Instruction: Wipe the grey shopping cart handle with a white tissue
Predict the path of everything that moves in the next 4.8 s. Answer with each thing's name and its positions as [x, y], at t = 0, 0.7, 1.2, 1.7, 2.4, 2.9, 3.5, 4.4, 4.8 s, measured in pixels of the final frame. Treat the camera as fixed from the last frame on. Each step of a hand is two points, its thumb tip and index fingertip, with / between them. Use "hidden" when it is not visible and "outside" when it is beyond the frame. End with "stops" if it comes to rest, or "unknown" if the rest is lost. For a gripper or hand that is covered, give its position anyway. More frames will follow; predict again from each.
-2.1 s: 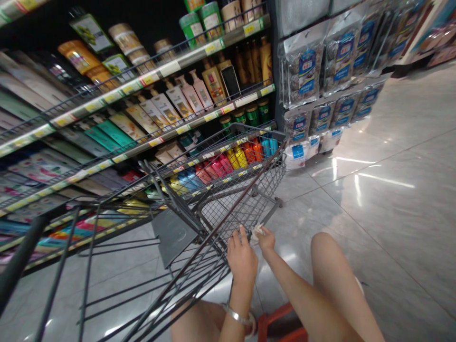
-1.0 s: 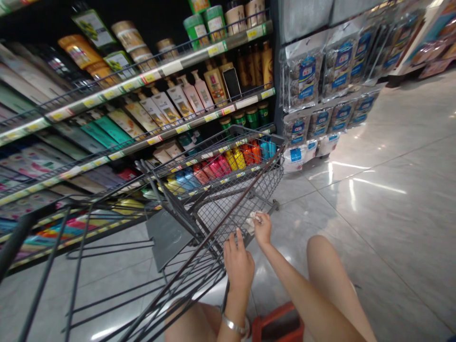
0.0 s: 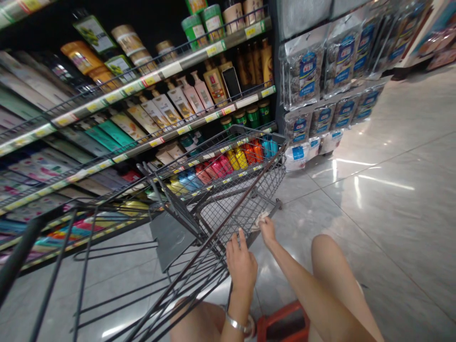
white tissue: [261, 219] [262, 224] [266, 218] [270, 213] [261, 207] [263, 207] [262, 195] [267, 201] [269, 202]
left hand: [242, 253]/[240, 230] [241, 255]/[240, 231] [242, 255]/[239, 230] [241, 256]/[239, 231] [243, 255]/[239, 230] [244, 259]/[241, 233] [257, 229]/[256, 208] [260, 230]/[258, 210] [260, 229]/[255, 206]

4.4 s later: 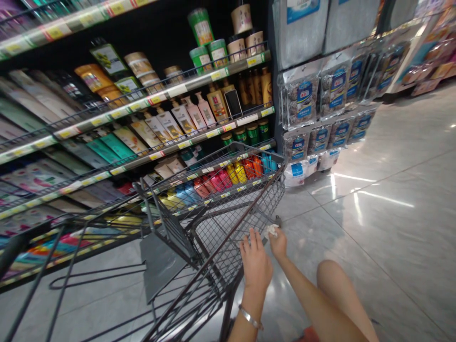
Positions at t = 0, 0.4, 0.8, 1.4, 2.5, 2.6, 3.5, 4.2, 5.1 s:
white tissue: [268, 219] [269, 221] [269, 213] [269, 216] [274, 218] [273, 216] [275, 218] [269, 219] [279, 204]

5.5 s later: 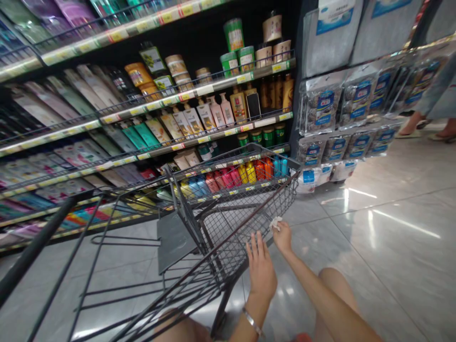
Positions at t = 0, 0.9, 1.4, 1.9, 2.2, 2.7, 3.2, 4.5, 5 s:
white tissue: [276, 223] [265, 198] [232, 231] [214, 245] [245, 221] [274, 192] [270, 196] [237, 239] [248, 226]
left hand: [266, 264]/[264, 241] [207, 275]/[204, 255] [205, 282]/[203, 260] [201, 283]/[203, 263] [200, 282]/[203, 263] [201, 281]/[203, 263] [209, 280]/[205, 261] [212, 263]/[208, 250] [216, 258]/[212, 244]
right hand: [273, 228]/[269, 228] [274, 203]/[260, 192] [242, 236]/[226, 244] [222, 252]/[213, 263] [251, 222]/[247, 231] [278, 192]/[278, 198] [275, 195]/[272, 201] [241, 245]/[233, 237] [256, 231]/[248, 225]

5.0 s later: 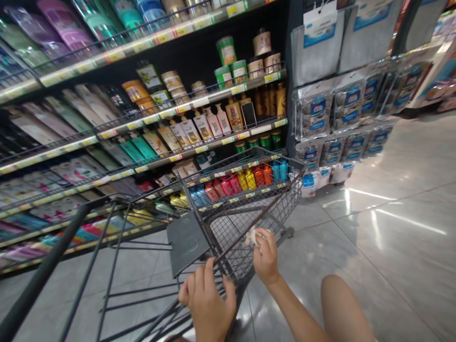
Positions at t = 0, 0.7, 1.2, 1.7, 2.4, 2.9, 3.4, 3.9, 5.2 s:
white tissue: [252, 237] [267, 221] [238, 257] [255, 232] [267, 223] [262, 234] [280, 206] [274, 215] [251, 244]
left hand: [219, 275]/[215, 259] [221, 260]/[214, 255] [220, 260]/[215, 257] [220, 261]/[215, 256] [223, 262]/[217, 258] [223, 266]/[216, 260] [224, 269]/[217, 260] [225, 269]/[217, 259] [227, 273]/[217, 260]
right hand: [260, 242]/[251, 237] [269, 226]/[265, 220] [240, 260]/[235, 257] [266, 224]/[266, 223] [263, 229]/[266, 212] [262, 238]/[257, 233] [281, 211]/[282, 201] [273, 215]/[272, 209] [250, 247]/[246, 243]

